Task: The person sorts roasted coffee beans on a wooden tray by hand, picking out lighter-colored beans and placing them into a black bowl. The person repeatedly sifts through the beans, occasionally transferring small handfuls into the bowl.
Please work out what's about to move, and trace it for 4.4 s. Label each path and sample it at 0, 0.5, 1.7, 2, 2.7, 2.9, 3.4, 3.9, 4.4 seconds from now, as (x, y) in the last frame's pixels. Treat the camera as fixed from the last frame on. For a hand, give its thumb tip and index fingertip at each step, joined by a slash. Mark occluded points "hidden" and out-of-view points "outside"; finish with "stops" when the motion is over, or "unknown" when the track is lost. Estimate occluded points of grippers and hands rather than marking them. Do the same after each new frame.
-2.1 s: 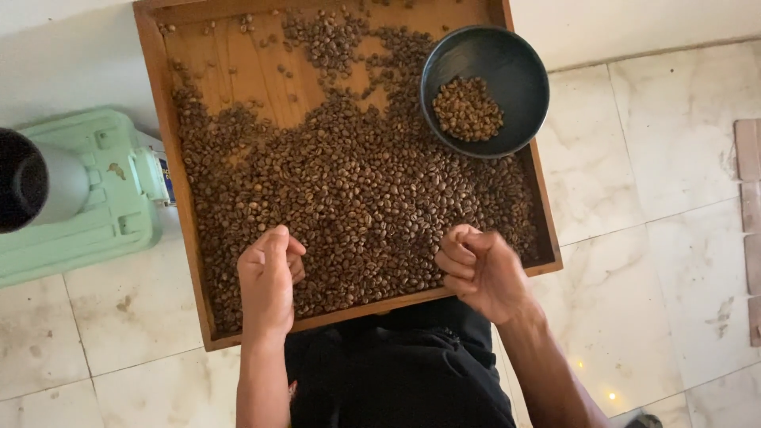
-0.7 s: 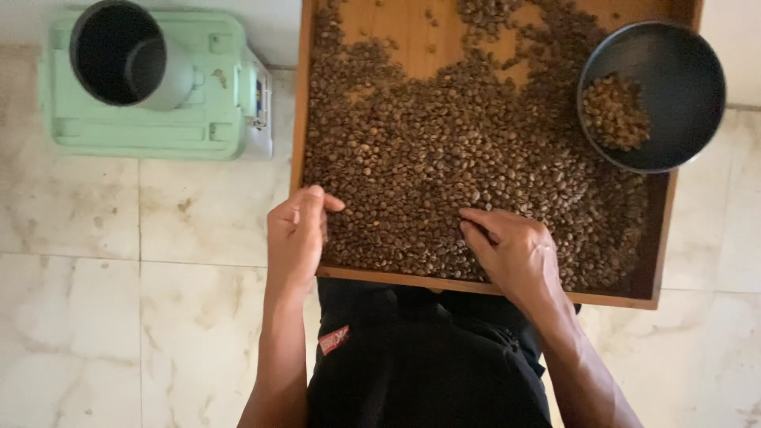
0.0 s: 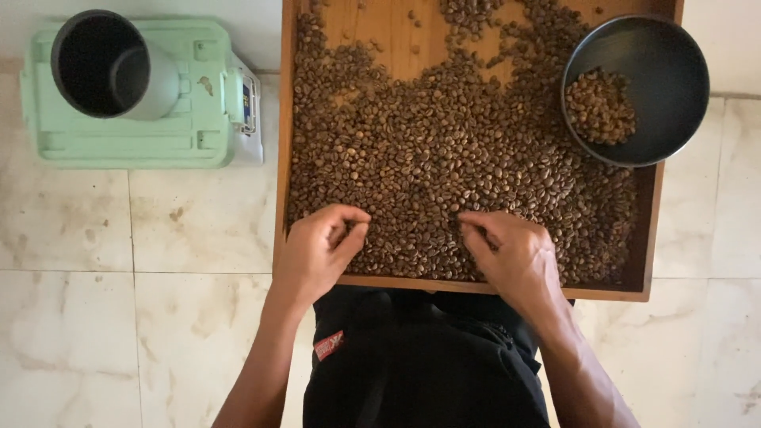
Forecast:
left hand: (366, 226)/(366, 219) (409, 219)/(411, 213) (316, 185)/(342, 212) (316, 187)/(344, 210) (318, 196)/(343, 220) (340, 193)/(363, 219) (366, 191)/(390, 218) (311, 174)/(325, 217) (320, 225)/(328, 217)
right hand: (464, 231)/(458, 219) (451, 233)/(456, 222) (483, 218)/(487, 205) (461, 209)/(460, 188) (462, 221)/(462, 211) (469, 211)/(467, 197) (505, 202)/(493, 198) (488, 193)/(495, 234) (391, 231)/(385, 223)

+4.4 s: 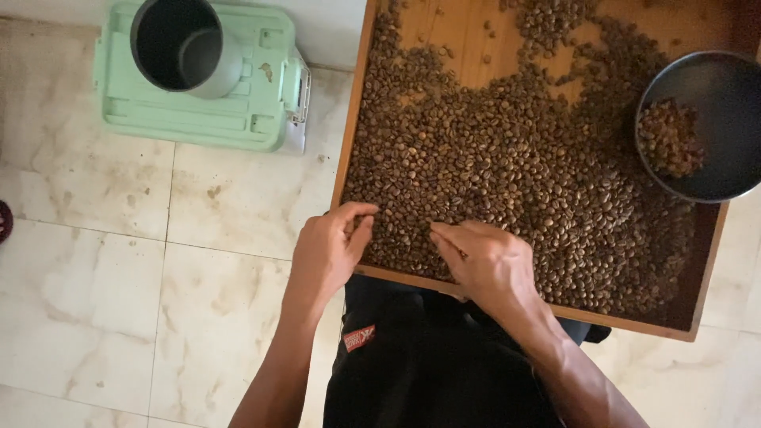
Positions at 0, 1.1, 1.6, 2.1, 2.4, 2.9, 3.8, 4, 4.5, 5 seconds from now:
left hand: (368, 221)/(376, 214) (350, 189)/(359, 224) (355, 189)/(361, 224) (431, 205)/(435, 240) (473, 266)/(450, 292) (504, 201)/(471, 236) (473, 204)/(474, 220) (453, 193)/(461, 215) (397, 172)/(413, 188) (428, 165)/(437, 176)
right hand: (436, 236)/(430, 228) (415, 264)/(421, 267) (411, 264)/(420, 268) (583, 236)/(570, 236) (622, 236)/(616, 270) (496, 254)/(482, 286) (595, 196)/(562, 202) (499, 230)/(497, 217) (519, 233)/(520, 229) (579, 210)/(558, 230)

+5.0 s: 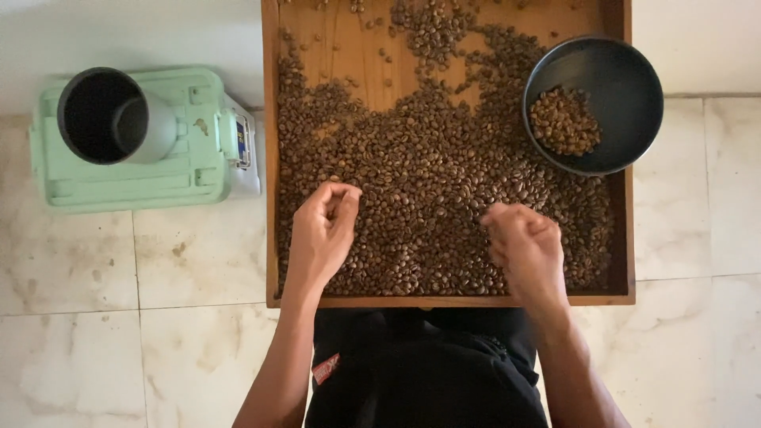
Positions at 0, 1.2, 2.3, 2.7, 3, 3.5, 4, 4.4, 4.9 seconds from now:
left hand: (348, 192)/(362, 199) (418, 176)/(412, 182) (336, 190)/(358, 172) (325, 195)/(344, 184) (347, 182)/(364, 174) (337, 182)/(350, 176) (388, 156)/(386, 156) (346, 157)/(364, 167) (303, 180)/(324, 214)
right hand: (501, 205)/(486, 227) (569, 208)/(565, 233) (427, 201)/(447, 235) (419, 189)/(448, 211) (441, 186)/(454, 209) (411, 181)/(412, 181) (509, 196)/(497, 220) (491, 190)/(466, 206) (413, 194)/(417, 176)

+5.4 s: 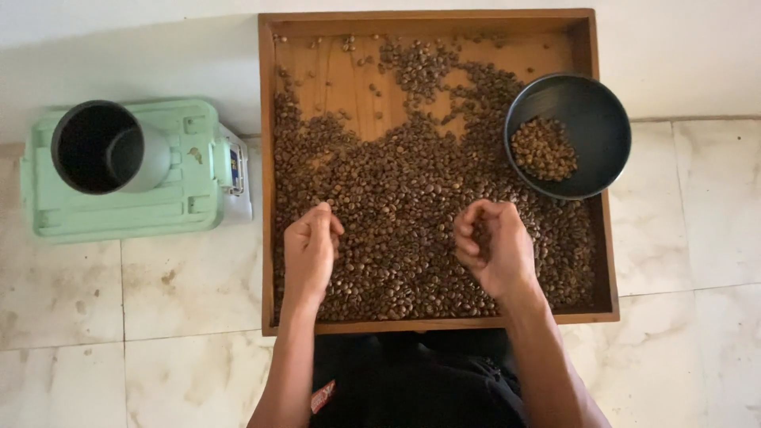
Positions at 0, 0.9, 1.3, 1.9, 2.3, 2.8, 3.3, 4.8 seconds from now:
handful of light coffee beans: (480, 235) hidden hidden (496, 240) hidden hidden hidden hidden
left hand: (322, 208)/(341, 238) (301, 199)/(330, 220) (296, 198)/(325, 216) (300, 200)/(327, 217) (298, 201)/(326, 216) (296, 199)/(324, 216) (297, 204)/(322, 212) (286, 201)/(314, 220)
right hand: (484, 201)/(468, 217) (493, 195)/(483, 205) (492, 206)/(482, 206) (516, 206)/(463, 205) (493, 215)/(464, 197) (453, 230)/(445, 216) (452, 221)/(452, 221) (365, 200)/(357, 193)

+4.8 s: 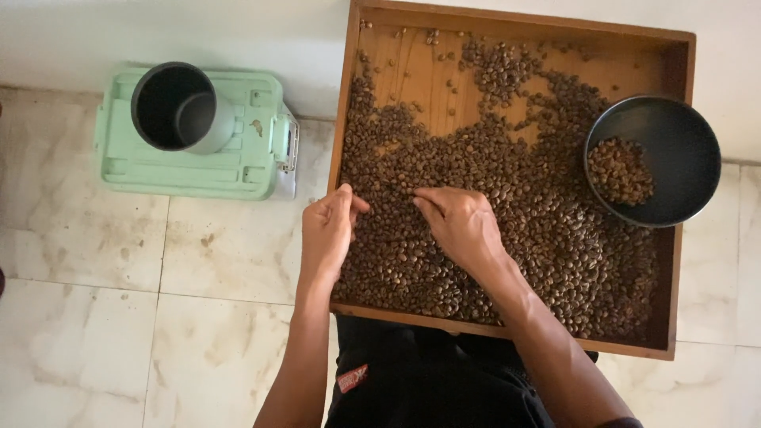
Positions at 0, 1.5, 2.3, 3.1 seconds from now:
left hand: (345, 188)/(368, 211) (468, 200)/(478, 238) (603, 185)/(620, 176) (434, 134)/(443, 122)
right hand: (420, 199)/(413, 191) (523, 210)/(527, 245) (692, 208)/(684, 178) (432, 210)/(442, 216)

